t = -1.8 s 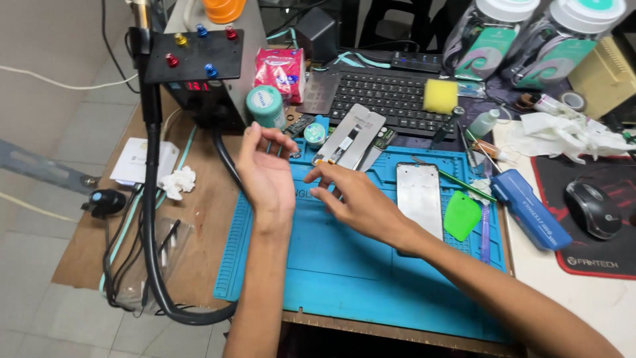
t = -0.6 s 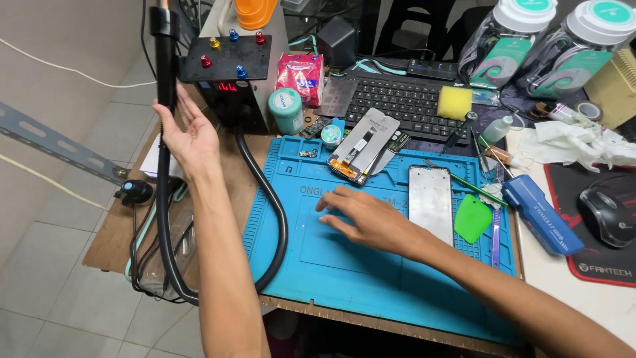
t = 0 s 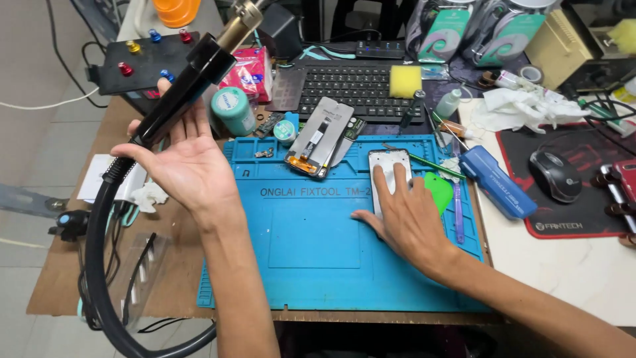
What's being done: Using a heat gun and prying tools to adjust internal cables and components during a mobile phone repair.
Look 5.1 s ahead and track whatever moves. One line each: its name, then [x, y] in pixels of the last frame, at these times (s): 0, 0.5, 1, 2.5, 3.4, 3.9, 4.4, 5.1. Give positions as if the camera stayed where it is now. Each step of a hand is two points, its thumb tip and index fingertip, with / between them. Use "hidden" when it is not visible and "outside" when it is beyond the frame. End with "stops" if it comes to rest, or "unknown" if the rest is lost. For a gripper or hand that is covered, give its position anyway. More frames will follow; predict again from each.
black hot air gun with hose: [194, 82] [264, 109] [309, 91] [355, 108] [364, 112] [368, 114] stops
silver phone frame with black edge: [390, 183] [393, 184] [374, 169] [384, 182] stops
left hand: [117, 151]/[138, 130] [239, 129]/[198, 128] [259, 115]/[257, 91] [348, 94]/[347, 130] [351, 98]/[348, 128] [346, 94]/[351, 121] [356, 101]/[357, 126] [355, 100]/[351, 134]
right hand: [351, 214]/[380, 165] [369, 207]/[386, 164] [357, 191]/[373, 161] [433, 156]/[431, 154] [417, 177]/[417, 175] [420, 177]/[420, 175] [425, 174]/[424, 172] [427, 171]/[426, 169]

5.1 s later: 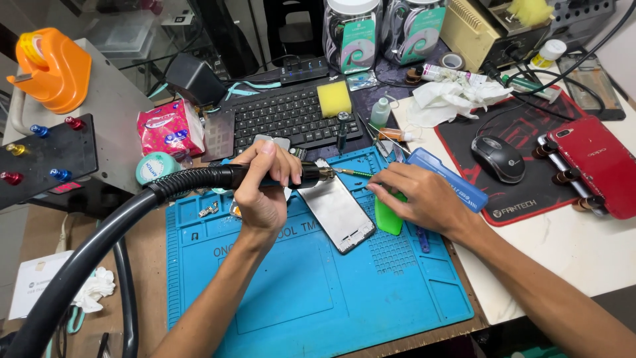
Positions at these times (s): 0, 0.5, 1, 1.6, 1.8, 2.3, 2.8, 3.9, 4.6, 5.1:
right hand: [373, 187]/[373, 185] [373, 190]/[373, 185] [373, 189]/[372, 187] [373, 189]/[373, 186] [373, 188]/[373, 186] [374, 187]/[373, 186] [374, 187]/[374, 186] [375, 184]/[376, 184] [363, 208]/[365, 208] [374, 189]/[375, 191]

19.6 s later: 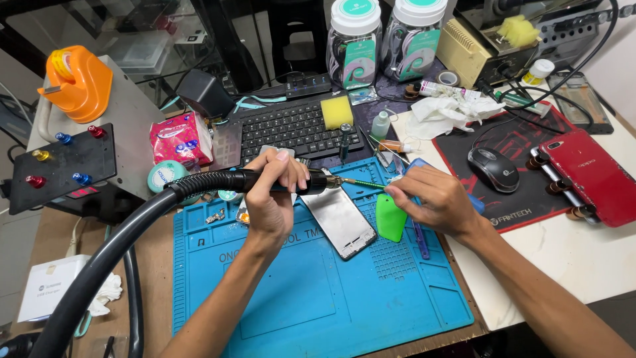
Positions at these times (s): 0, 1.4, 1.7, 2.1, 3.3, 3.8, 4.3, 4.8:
left hand: [285, 155]/[283, 186] [287, 153]/[284, 187] [291, 153]/[288, 186] [296, 157]/[291, 190] [292, 151]/[288, 187] [304, 160]/[296, 194] [308, 161]/[297, 197] [304, 157]/[299, 192]
right hand: [390, 187]/[389, 192] [384, 190]/[386, 193] [383, 192]/[384, 197] [385, 191]/[385, 196] [371, 209]/[374, 213] [377, 203]/[378, 205] stops

